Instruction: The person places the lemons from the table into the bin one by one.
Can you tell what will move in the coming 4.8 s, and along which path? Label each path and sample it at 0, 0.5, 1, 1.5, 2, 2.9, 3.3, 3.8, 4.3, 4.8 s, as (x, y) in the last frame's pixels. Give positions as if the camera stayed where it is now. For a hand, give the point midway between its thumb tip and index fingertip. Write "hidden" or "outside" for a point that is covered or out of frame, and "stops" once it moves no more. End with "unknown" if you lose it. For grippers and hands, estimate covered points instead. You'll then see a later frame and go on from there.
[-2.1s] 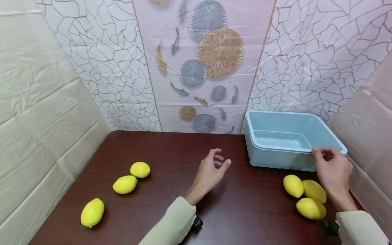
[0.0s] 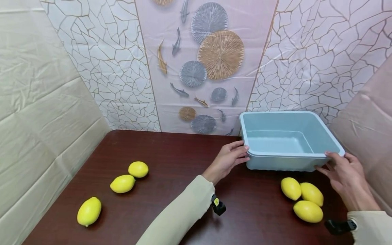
light blue plastic bin: (289, 142) (285, 141) (280, 139) (272, 138) (268, 138) (251, 141) (244, 143) (232, 146) (223, 148) (217, 150)
left hand: (249, 144) (246, 144) (241, 144) (234, 143) (227, 145) (209, 142) (201, 142) (191, 145) (183, 148) (176, 152)

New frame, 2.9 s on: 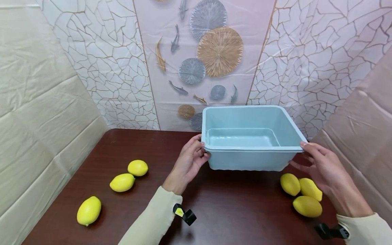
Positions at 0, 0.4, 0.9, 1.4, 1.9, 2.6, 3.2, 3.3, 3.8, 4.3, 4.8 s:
light blue plastic bin: (251, 138) (244, 140) (232, 143) (223, 145) (217, 148) (207, 151) (204, 154) stops
left hand: (209, 139) (201, 140) (190, 143) (182, 146) (175, 150) (167, 149) stops
right hand: (302, 145) (293, 148) (279, 155) (270, 161) (262, 165) (252, 168) (249, 171) (249, 171) (248, 169) (253, 157) (252, 148)

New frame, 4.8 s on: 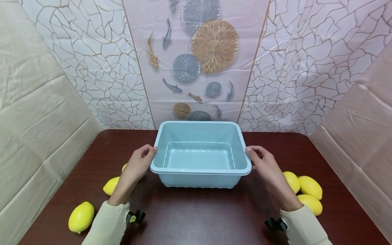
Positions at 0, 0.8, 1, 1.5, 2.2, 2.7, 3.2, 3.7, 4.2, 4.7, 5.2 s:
left hand: (162, 150) (163, 143) (163, 142) (163, 141) (165, 140) (163, 136) (167, 129) stops
right hand: (250, 147) (247, 152) (246, 154) (246, 154) (246, 153) (246, 152) (246, 151) (248, 151) (254, 156) (265, 162) (279, 174)

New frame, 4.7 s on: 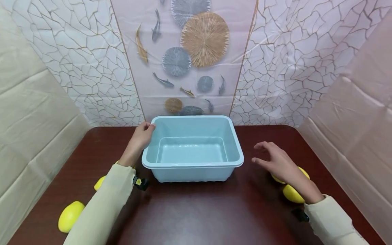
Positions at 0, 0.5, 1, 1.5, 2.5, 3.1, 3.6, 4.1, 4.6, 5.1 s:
yellow lemon: (279, 177) (279, 172) (279, 172) (274, 171) (268, 174) (268, 168) (268, 166) (265, 162) (262, 158) (256, 147)
right hand: (256, 154) (270, 165) (277, 169) (272, 170) (264, 174) (265, 167) (262, 163) (263, 162) (258, 157) (253, 147)

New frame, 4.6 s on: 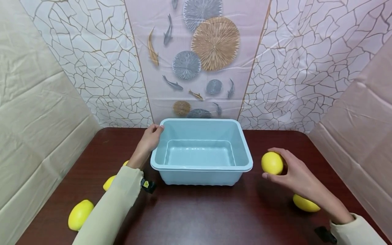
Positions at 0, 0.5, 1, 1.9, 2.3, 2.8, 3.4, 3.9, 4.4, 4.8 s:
yellow lemon: (273, 163) (267, 152) (254, 146) (237, 143) (232, 147) (228, 147) (225, 152) (223, 157) stops
right hand: (268, 162) (262, 151) (251, 145) (237, 142) (231, 147) (227, 148) (226, 154) (225, 157) stops

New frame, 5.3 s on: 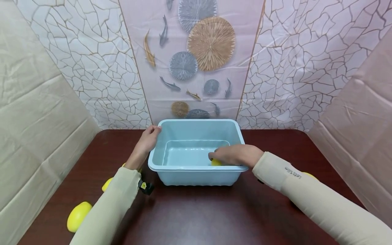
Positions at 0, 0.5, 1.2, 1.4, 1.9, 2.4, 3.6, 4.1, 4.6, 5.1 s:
right hand: (219, 159) (216, 164) (216, 166) (221, 168) (218, 158) (224, 146) (242, 130) stops

